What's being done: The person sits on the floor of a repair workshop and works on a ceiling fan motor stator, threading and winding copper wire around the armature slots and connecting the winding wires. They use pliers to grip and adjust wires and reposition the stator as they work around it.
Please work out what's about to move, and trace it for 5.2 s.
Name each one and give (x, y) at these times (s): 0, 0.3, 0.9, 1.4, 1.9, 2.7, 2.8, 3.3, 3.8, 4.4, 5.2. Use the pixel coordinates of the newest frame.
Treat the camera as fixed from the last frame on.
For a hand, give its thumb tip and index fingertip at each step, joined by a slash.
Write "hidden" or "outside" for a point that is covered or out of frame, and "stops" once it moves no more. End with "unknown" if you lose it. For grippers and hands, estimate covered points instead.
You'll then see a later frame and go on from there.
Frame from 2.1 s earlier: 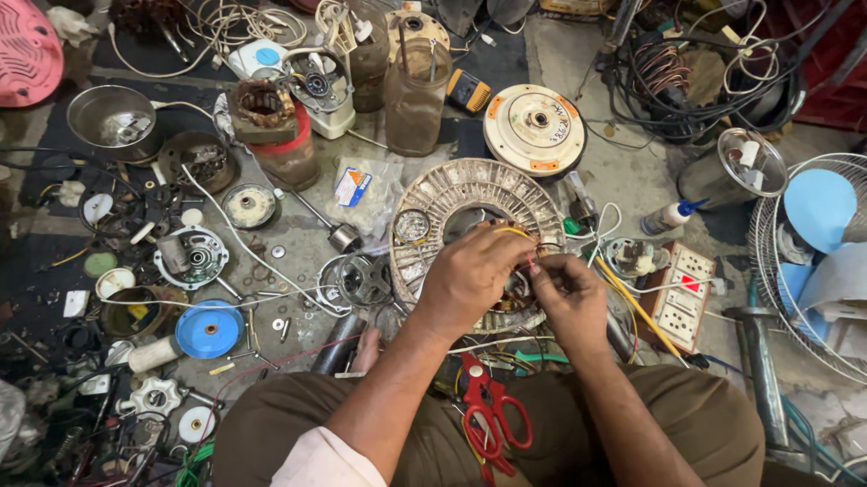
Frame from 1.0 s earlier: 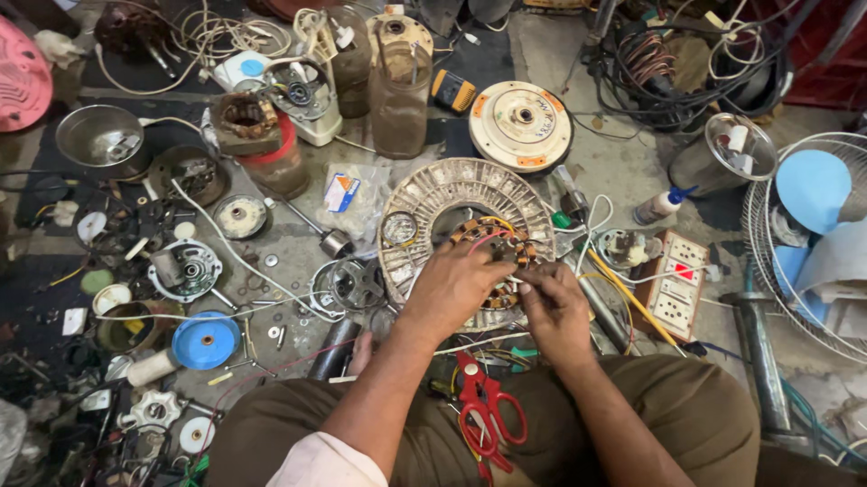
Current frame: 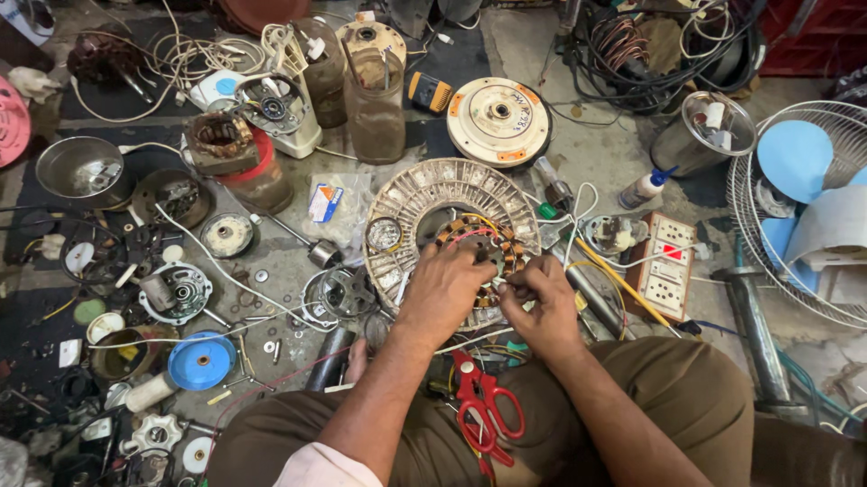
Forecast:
left hand: (474, 280)/(489, 274) (470, 277)/(485, 267) (433, 266)/(450, 256) (438, 266)/(450, 257) (451, 270)/(462, 259) (474, 267)/(467, 261) (468, 252)/(458, 246) (506, 291)/(499, 276) (471, 271)/(462, 263) (296, 188)/(288, 177) (252, 188)/(253, 188)
right hand: (504, 289)/(510, 283) (499, 287)/(507, 283) (497, 284)/(507, 282) (498, 285)/(510, 271) (519, 279)/(532, 258) (497, 267)/(507, 259) (498, 266)/(507, 258) (510, 279)/(509, 253) (520, 291)/(520, 276) (514, 339)/(512, 324) (440, 311)/(414, 292)

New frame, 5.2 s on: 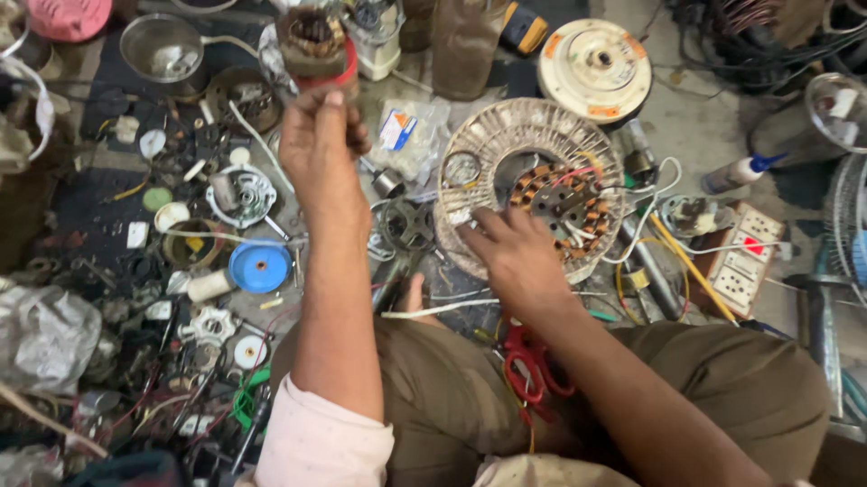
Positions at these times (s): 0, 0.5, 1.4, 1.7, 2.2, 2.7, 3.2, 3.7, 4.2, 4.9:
left hand: (333, 96)/(333, 97) (400, 111)/(395, 107) (503, 206)/(505, 194) (539, 242)/(562, 219) (560, 240)/(576, 229) (559, 241)/(580, 226) (568, 240)/(580, 229) (563, 239)/(581, 228) (562, 240)/(581, 227) (572, 249)/(592, 233)
right hand: (492, 260)/(470, 237) (475, 252)/(468, 241) (559, 252)/(572, 232) (565, 237)/(574, 231) (584, 241)/(591, 243) (614, 237)/(596, 238) (586, 242)/(586, 239) (622, 247)/(618, 233) (615, 249)/(618, 243) (599, 247)/(600, 237)

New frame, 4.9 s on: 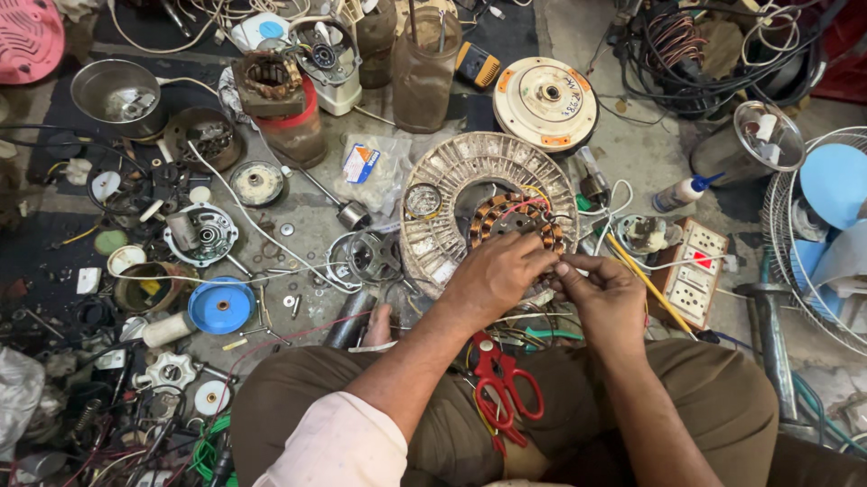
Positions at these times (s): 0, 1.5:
right hand: (563, 269)/(564, 259) (554, 275)/(567, 280)

